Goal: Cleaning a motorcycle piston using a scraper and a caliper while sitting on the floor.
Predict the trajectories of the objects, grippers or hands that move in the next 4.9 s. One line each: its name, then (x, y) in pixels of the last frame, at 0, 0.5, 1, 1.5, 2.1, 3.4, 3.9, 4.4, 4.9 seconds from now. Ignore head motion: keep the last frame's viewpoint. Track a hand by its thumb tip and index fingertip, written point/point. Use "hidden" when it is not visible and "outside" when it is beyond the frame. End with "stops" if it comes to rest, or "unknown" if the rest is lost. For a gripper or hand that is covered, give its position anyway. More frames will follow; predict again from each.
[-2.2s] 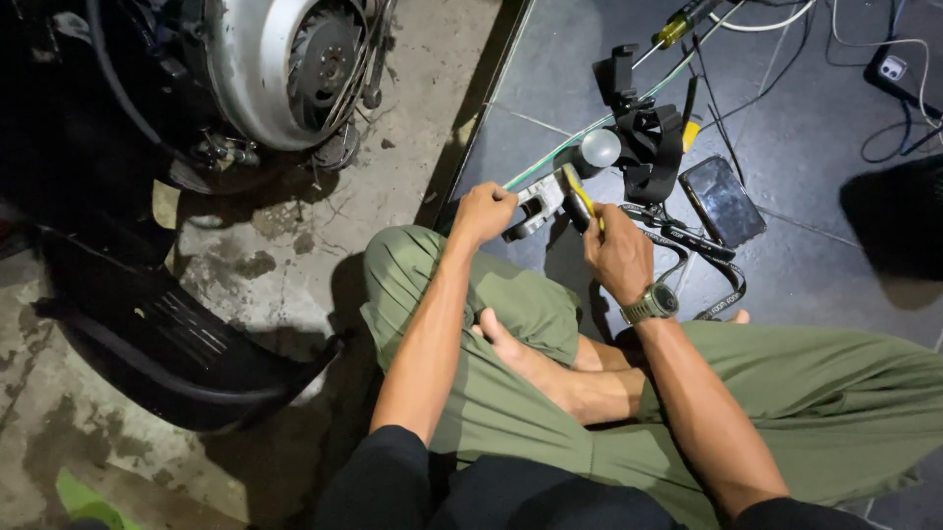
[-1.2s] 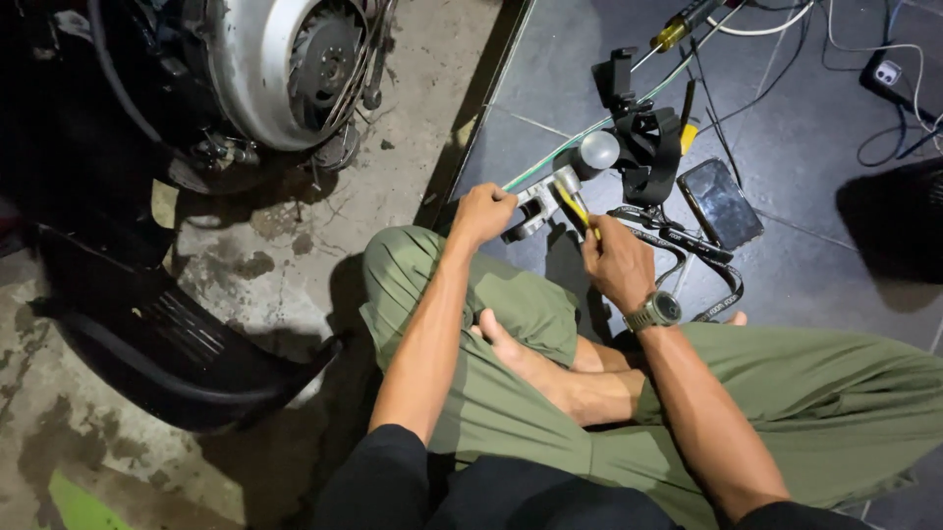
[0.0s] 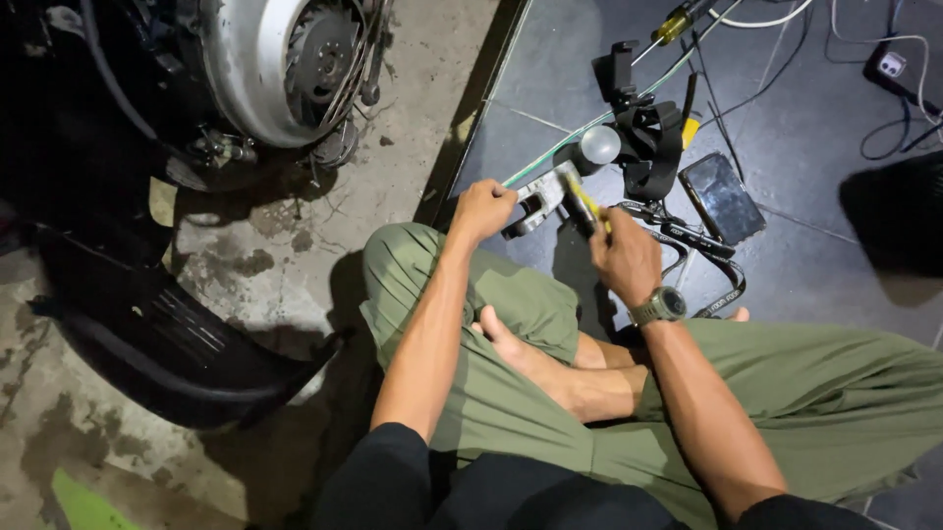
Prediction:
yellow-handled wire brush: (586, 202) (572, 210) (575, 202) (571, 202) (576, 201) (575, 201) (568, 201) (563, 196) (573, 191)
right hand: (601, 226)/(602, 215) (588, 234)/(586, 221) (590, 227)/(590, 218) (586, 230)/(585, 218) (590, 225)/(588, 216) (589, 226)/(587, 218) (580, 226)/(579, 216) (578, 223)/(576, 213) (587, 215)/(583, 207)

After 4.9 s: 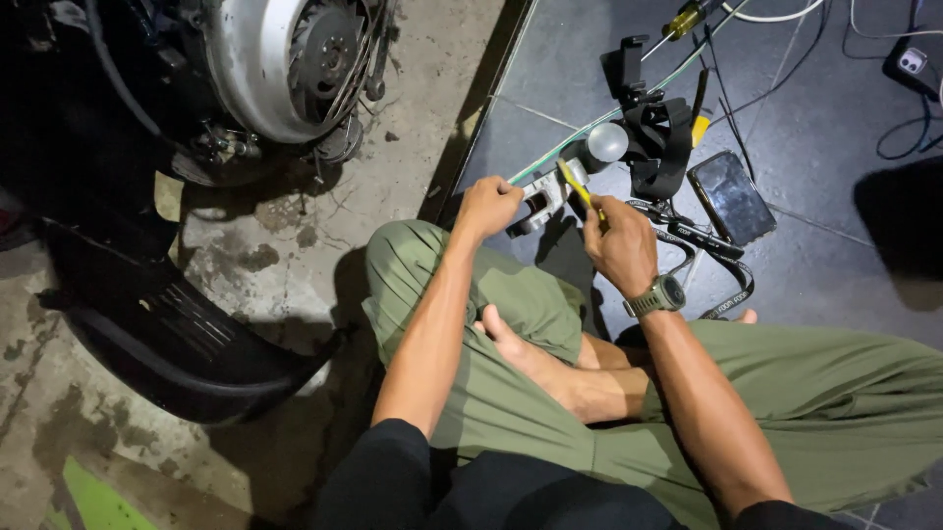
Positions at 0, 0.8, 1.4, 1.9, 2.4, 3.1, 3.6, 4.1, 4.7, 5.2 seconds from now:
yellow-handled wire brush: (579, 188) (583, 195) (575, 212) (583, 216) (579, 215) (580, 222) (586, 211) (572, 232) (571, 228) (582, 201)
right hand: (593, 213)/(590, 204) (593, 221)/(592, 210) (587, 236)/(586, 223) (592, 241)/(593, 228) (590, 247)/(593, 233) (590, 252)/(595, 241) (595, 240)/(599, 225) (583, 262)/(587, 246) (583, 262)/(586, 245) (594, 236)/(596, 223)

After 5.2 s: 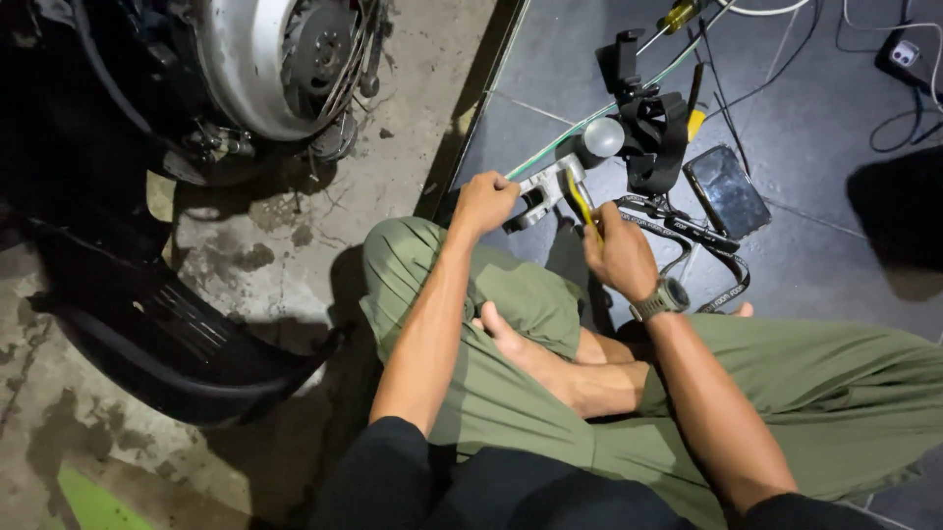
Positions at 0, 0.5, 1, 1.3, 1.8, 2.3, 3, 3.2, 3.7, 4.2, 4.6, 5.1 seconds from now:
yellow-handled wire brush: (579, 199) (569, 224) (576, 210) (578, 206) (573, 216) (570, 217) (567, 220) (574, 217) (579, 204) (569, 221) (570, 210) (572, 208)
right hand: (591, 233)/(594, 220) (580, 256)/(585, 239) (582, 246)/(587, 228) (584, 242)/(590, 227) (581, 247)/(585, 231) (578, 251)/(584, 234) (579, 255)/(581, 238) (579, 246)/(584, 233) (584, 232)/(588, 219) (577, 250)/(583, 237) (581, 235)/(584, 227) (590, 235)/(594, 229)

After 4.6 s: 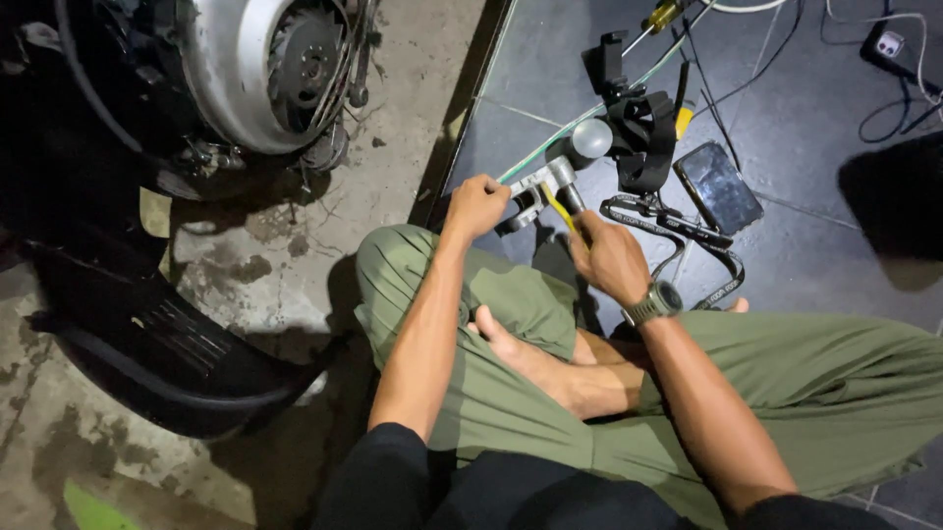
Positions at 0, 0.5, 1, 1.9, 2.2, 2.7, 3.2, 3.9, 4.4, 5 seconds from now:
yellow-handled wire brush: (561, 212) (564, 211) (562, 207) (566, 214) (565, 206) (565, 212) (561, 191) (561, 189) (565, 182) (562, 198)
right hand: (574, 237)/(577, 229) (582, 237)/(587, 230) (585, 234)/(580, 225) (589, 244)/(585, 239) (585, 234)/(585, 233) (587, 240)/(588, 242) (582, 221)/(580, 219) (580, 220)/(578, 212) (586, 213)/(583, 196) (575, 219)/(572, 206)

